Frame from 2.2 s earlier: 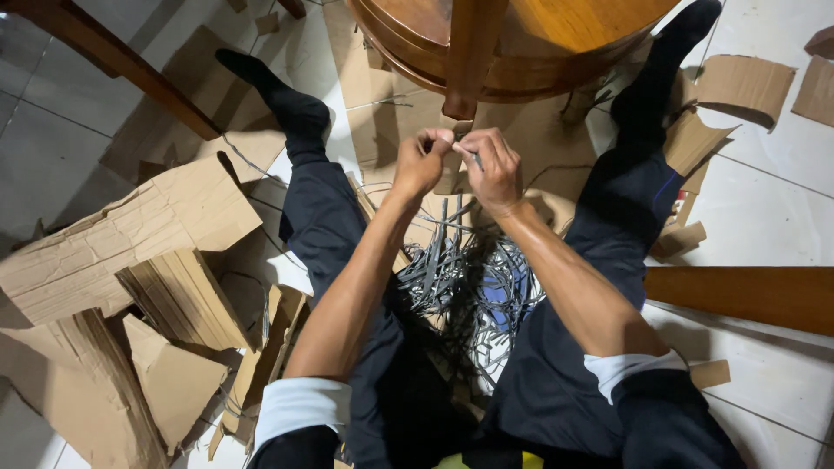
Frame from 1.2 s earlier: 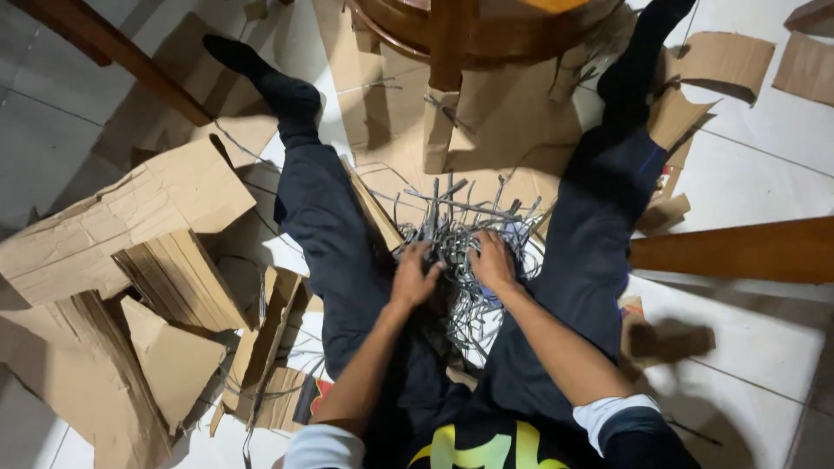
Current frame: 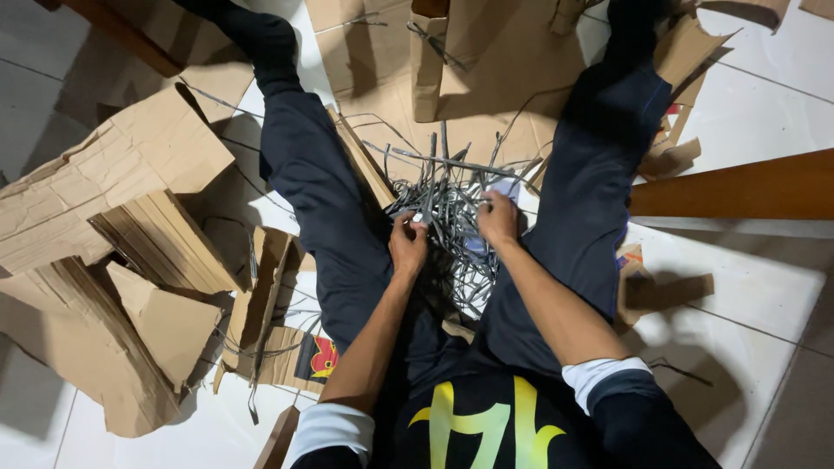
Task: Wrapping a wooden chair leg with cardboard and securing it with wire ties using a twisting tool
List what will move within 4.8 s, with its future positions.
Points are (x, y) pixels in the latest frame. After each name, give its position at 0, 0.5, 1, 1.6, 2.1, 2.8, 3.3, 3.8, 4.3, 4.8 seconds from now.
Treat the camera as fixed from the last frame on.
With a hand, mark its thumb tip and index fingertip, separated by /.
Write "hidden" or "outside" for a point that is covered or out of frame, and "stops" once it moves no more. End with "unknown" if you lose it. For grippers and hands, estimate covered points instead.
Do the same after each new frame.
gray wire tie: hidden hidden hidden hidden hidden hidden (466, 205) (550, 160) (531, 175) (485, 87)
left hand: (423, 226)/(415, 213) (422, 224)/(416, 212) (424, 225)/(419, 213) (423, 221)/(426, 204) (405, 189)/(414, 167) (426, 223)/(439, 197) (444, 235)/(444, 200) (408, 208)/(422, 213) (415, 205)/(404, 187) (428, 73)/(409, 50)
right hand: (484, 203)/(485, 192) (444, 215)/(436, 205) (444, 222)/(442, 210) (477, 204)/(474, 197) (459, 221)/(455, 214) (456, 211)/(451, 179) (464, 195)/(456, 207) (545, 159)/(532, 157) (519, 175)/(511, 175) (479, 93)/(478, 95)

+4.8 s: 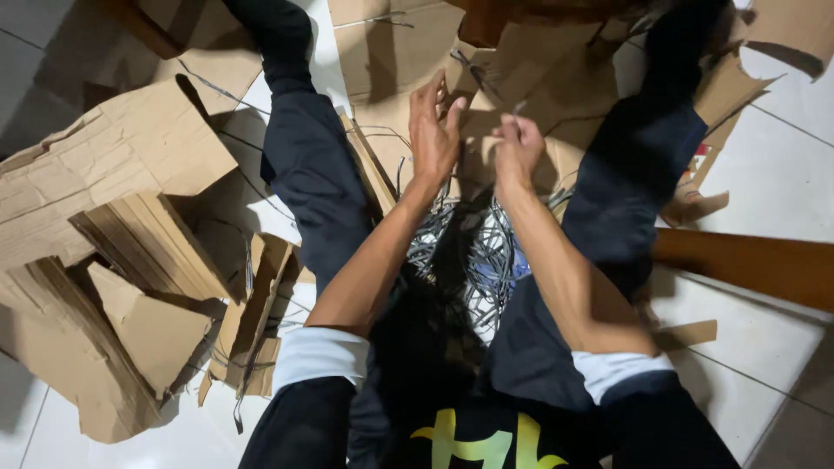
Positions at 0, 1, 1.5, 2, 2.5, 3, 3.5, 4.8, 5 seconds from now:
gray wire tie: (515, 115) (468, 86) (447, 115) (445, 141) (449, 130) (455, 115) (457, 122) (445, 118) (455, 118)
left hand: (459, 100)/(440, 71) (448, 56)/(454, 61) (427, 104)/(430, 107) (449, 159)/(447, 157) (456, 111)/(464, 105) (437, 119)/(441, 124) (457, 104)/(453, 110) (450, 123)/(445, 113) (447, 122)/(442, 114)
right hand: (507, 119)/(505, 121) (500, 100)/(493, 100) (481, 111)/(478, 111) (444, 122)/(443, 114) (445, 139)/(443, 137) (477, 147)/(479, 145) (470, 159)/(474, 156) (449, 112)/(451, 107) (479, 107)/(476, 108)

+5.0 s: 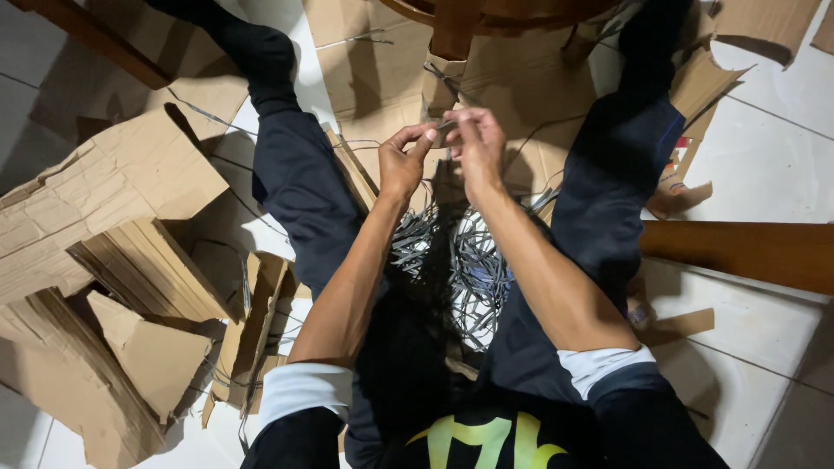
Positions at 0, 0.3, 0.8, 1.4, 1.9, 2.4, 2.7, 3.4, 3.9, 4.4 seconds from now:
gray wire tie: (442, 125) (444, 113) (450, 106) (442, 106) (444, 105) (448, 110) (450, 123) (452, 118) stops
left hand: (435, 129)/(430, 122) (408, 117)/(415, 131) (406, 115)/(406, 124) (437, 112)/(425, 102) (428, 99)/(421, 110) (437, 120)/(432, 124) (436, 111)/(436, 122) (441, 113)/(440, 114) stops
right hand: (464, 113)/(461, 114) (496, 102)/(494, 103) (510, 110)/(518, 114) (473, 118)/(490, 102) (481, 107)/(480, 121) (482, 114)/(478, 121) (475, 116)/(466, 124) (446, 129)/(442, 130) (449, 116)/(445, 120) (456, 112)/(451, 112)

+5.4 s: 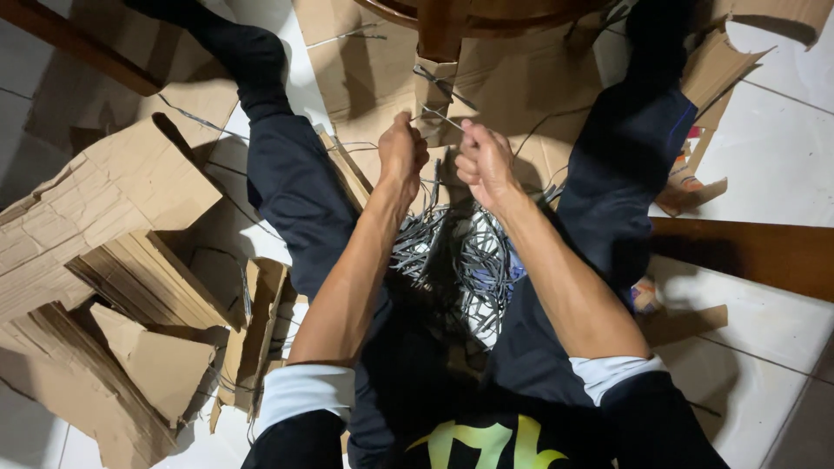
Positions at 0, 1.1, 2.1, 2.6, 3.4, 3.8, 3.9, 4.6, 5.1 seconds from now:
gray wire tie: (434, 113) (441, 110) (450, 121) (446, 124) (462, 118) (458, 113) (457, 113) (466, 111) (466, 111)
left hand: (409, 114)/(411, 131) (425, 113)/(409, 114) (438, 117)/(438, 119) (447, 115)/(442, 117) (444, 115)/(436, 114) (440, 119)/(440, 112) (439, 116)/(438, 114) (440, 252)/(424, 228) (417, 259)/(418, 257)
right hand: (463, 121)/(471, 141) (484, 115)/(477, 98) (464, 118)/(462, 124) (446, 129)/(441, 132) (452, 113)/(450, 111) (446, 113)/(444, 110) (449, 111)/(446, 108) (462, 245)/(466, 230) (481, 245)/(477, 240)

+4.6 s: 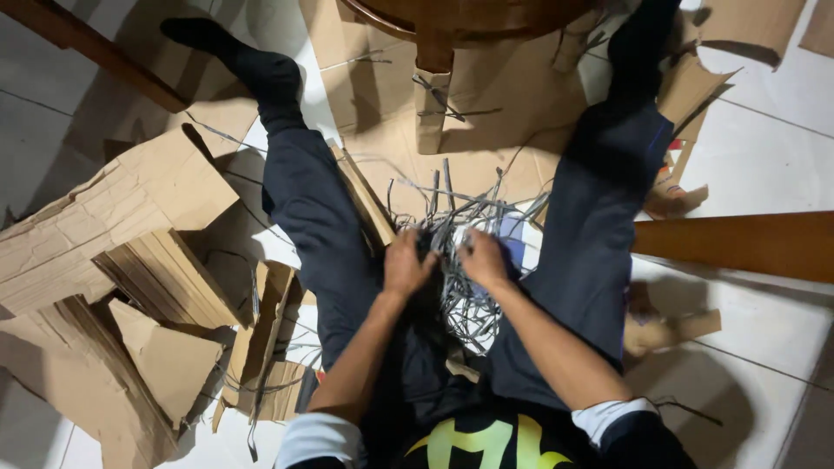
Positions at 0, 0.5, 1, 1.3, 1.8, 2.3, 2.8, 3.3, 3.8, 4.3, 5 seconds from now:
long gray wire tie: hidden hidden hidden hidden hidden (475, 237) (470, 240) (493, 223) (590, 209) (548, 192) (548, 193)
tangled bunch of gray ties: (463, 258) (463, 258) (463, 258) (463, 258) (463, 258) (451, 245) (451, 244) (448, 246) (462, 243) (473, 249) (484, 259)
left hand: (437, 247)/(422, 226) (416, 255)/(417, 254) (423, 255)/(422, 249) (424, 255)/(414, 240) (420, 259)/(419, 246) (442, 263)/(439, 258) (426, 261)/(428, 257) (434, 273)/(437, 271) (441, 291)/(432, 273) (452, 234)/(432, 204) (486, 266)/(466, 236)
right hand: (459, 244)/(463, 231) (477, 245)/(474, 240) (487, 238)/(485, 237) (509, 236)/(518, 224) (455, 271)/(445, 259) (474, 237)/(474, 231) (472, 242)/(461, 229) (481, 226)/(485, 227) (571, 212)/(561, 205) (537, 213)/(536, 216) (543, 191)/(544, 190)

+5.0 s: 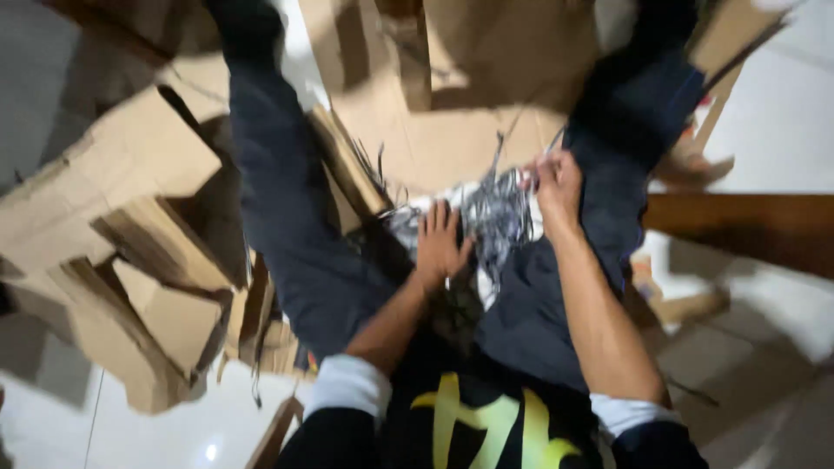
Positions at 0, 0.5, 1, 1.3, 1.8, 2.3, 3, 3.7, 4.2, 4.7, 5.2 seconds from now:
folded cardboard sleeve: (412, 59) (412, 59) (412, 59) (412, 59) (426, 70) (431, 105) (436, 104) (436, 104) (435, 106) (427, 105) (427, 109)
long gray wire tie: (547, 154) (515, 173) (473, 147) hidden hidden hidden hidden hidden hidden hidden hidden
tangled bunch of gray ties: (476, 224) (449, 236) stops
left hand: (477, 232)/(459, 199) (428, 224)/(410, 197) (417, 226)/(405, 205) (418, 227)/(408, 207) (425, 233)/(410, 211) (429, 238)/(417, 215) (439, 242)/(423, 218) (410, 143)/(397, 104) (421, 121)/(414, 93) (424, 113)/(412, 87) (414, 117)/(414, 93)
right hand: (542, 151)/(543, 151) (510, 174)/(510, 170) (469, 156)/(466, 148) (394, 96)/(438, 80) (406, 84)/(429, 91) (410, 128)/(435, 122) (481, 192)/(478, 186) (469, 124)/(472, 119) (432, 127)/(442, 135) (431, 122)/(433, 141) (422, 126)/(431, 129)

